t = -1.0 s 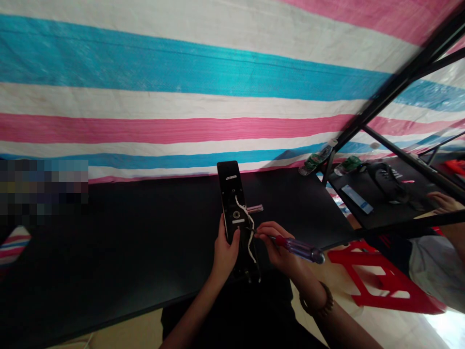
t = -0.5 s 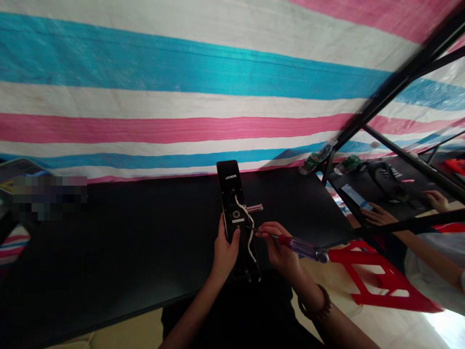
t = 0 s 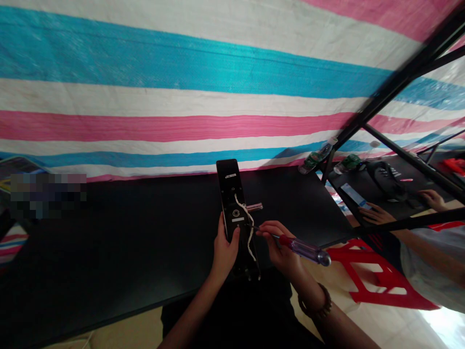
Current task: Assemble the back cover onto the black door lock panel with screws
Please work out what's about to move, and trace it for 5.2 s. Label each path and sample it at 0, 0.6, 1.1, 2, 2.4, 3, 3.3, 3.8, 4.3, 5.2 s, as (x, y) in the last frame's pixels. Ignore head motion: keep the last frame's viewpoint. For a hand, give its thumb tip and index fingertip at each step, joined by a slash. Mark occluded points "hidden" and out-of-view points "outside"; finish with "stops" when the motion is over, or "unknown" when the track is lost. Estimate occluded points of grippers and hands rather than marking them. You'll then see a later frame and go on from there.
screwdriver with red and purple handle: (289, 242) (288, 244) (288, 245) (286, 241) (272, 229) (262, 231) (265, 233) (266, 236) (271, 235) (259, 240)
left hand: (236, 226)/(223, 212) (241, 226)/(237, 218) (239, 223)/(235, 219) (238, 225)/(236, 219) (239, 226)/(237, 219) (241, 232)/(244, 225) (243, 232)/(245, 228) (242, 233)/(245, 228) (241, 233)/(244, 229) (242, 232)/(241, 223)
right hand: (264, 235)/(259, 232) (263, 235)/(257, 234) (265, 235)/(257, 235) (262, 234)/(256, 234) (251, 227)/(252, 231) (245, 236)/(244, 232) (250, 237)/(244, 234) (247, 235)/(246, 233) (249, 234)/(248, 229) (244, 240)/(244, 238)

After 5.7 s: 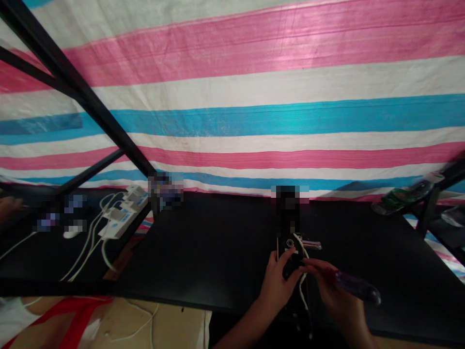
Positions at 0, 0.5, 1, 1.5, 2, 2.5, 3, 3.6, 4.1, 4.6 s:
screwdriver with red and purple handle: (334, 277) (330, 275) (338, 266) (358, 283) (397, 284) (391, 273) (375, 267) stops
left hand: (301, 271)/(295, 250) (302, 270)/(295, 250) (297, 264)/(293, 245) (296, 263)/(293, 245) (295, 264)/(291, 247) (290, 241)/(289, 234) (286, 239)/(281, 230) (278, 238)/(267, 227) (332, 213)/(328, 208) (327, 217)/(322, 209)
right hand: (309, 270)/(305, 264) (311, 268)/(305, 264) (311, 258)/(309, 259) (321, 265)/(318, 265) (367, 262)/(355, 260) (374, 264)/(360, 265) (362, 258)/(350, 263) (370, 261)/(354, 268) stops

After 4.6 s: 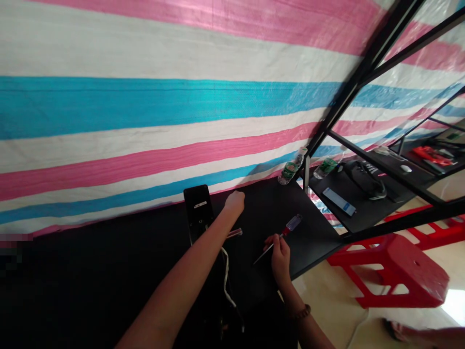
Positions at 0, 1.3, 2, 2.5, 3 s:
left hand: (247, 204)/(244, 198) (244, 224)/(238, 223) (207, 250)/(205, 249) (210, 254)/(209, 250) (209, 252)/(209, 251)

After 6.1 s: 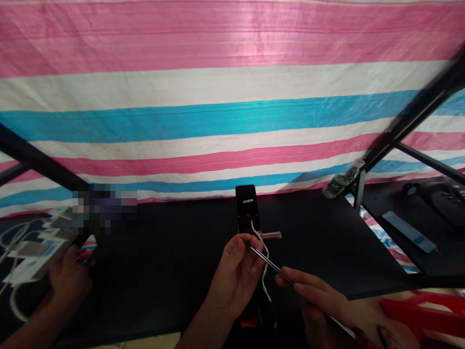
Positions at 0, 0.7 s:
screwdriver with red and purple handle: (320, 307) (335, 287)
small dark screw: (247, 242) (247, 252)
left hand: (244, 240)/(247, 241) (245, 251)/(250, 251)
right hand: (314, 313)/(294, 292) (310, 281)/(300, 270)

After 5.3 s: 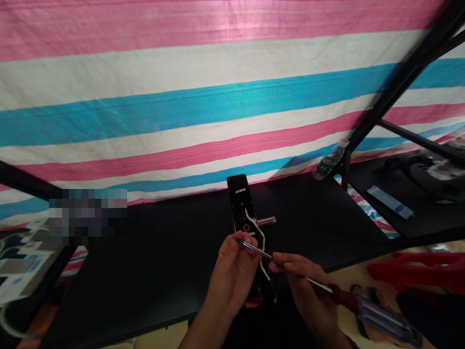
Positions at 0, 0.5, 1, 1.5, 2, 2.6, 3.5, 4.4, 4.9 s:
screwdriver with red and purple handle: hidden (327, 319) (341, 268) (348, 245) (348, 255) (334, 241) (295, 245) (272, 253) (269, 256)
left hand: (236, 240)/(238, 235) (239, 241)/(240, 240) (240, 245)/(242, 242) (294, 227)/(295, 230) (296, 209)/(293, 205) (232, 219)/(231, 214) (247, 249)/(235, 231) stops

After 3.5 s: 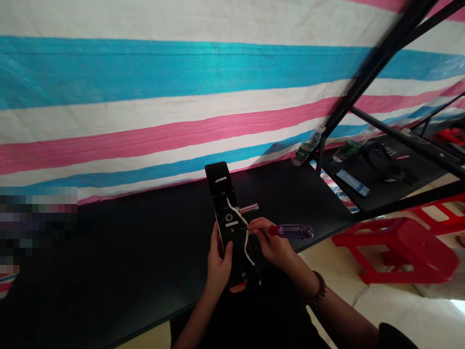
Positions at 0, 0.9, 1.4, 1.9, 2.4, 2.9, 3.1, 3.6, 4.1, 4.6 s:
screwdriver with red and purple handle: (278, 231) (256, 241) (252, 245) (265, 231) (266, 233) (260, 225) (251, 222) (259, 233) (260, 238) (261, 231)
right hand: (254, 231)/(248, 233) (244, 239)/(237, 238) (242, 240)/(233, 237) (241, 232)/(241, 234) (247, 238)/(238, 232) (245, 233)/(240, 234) (239, 234)/(234, 234) (242, 232)/(235, 240) (241, 233)/(233, 236) (237, 235)/(237, 230)

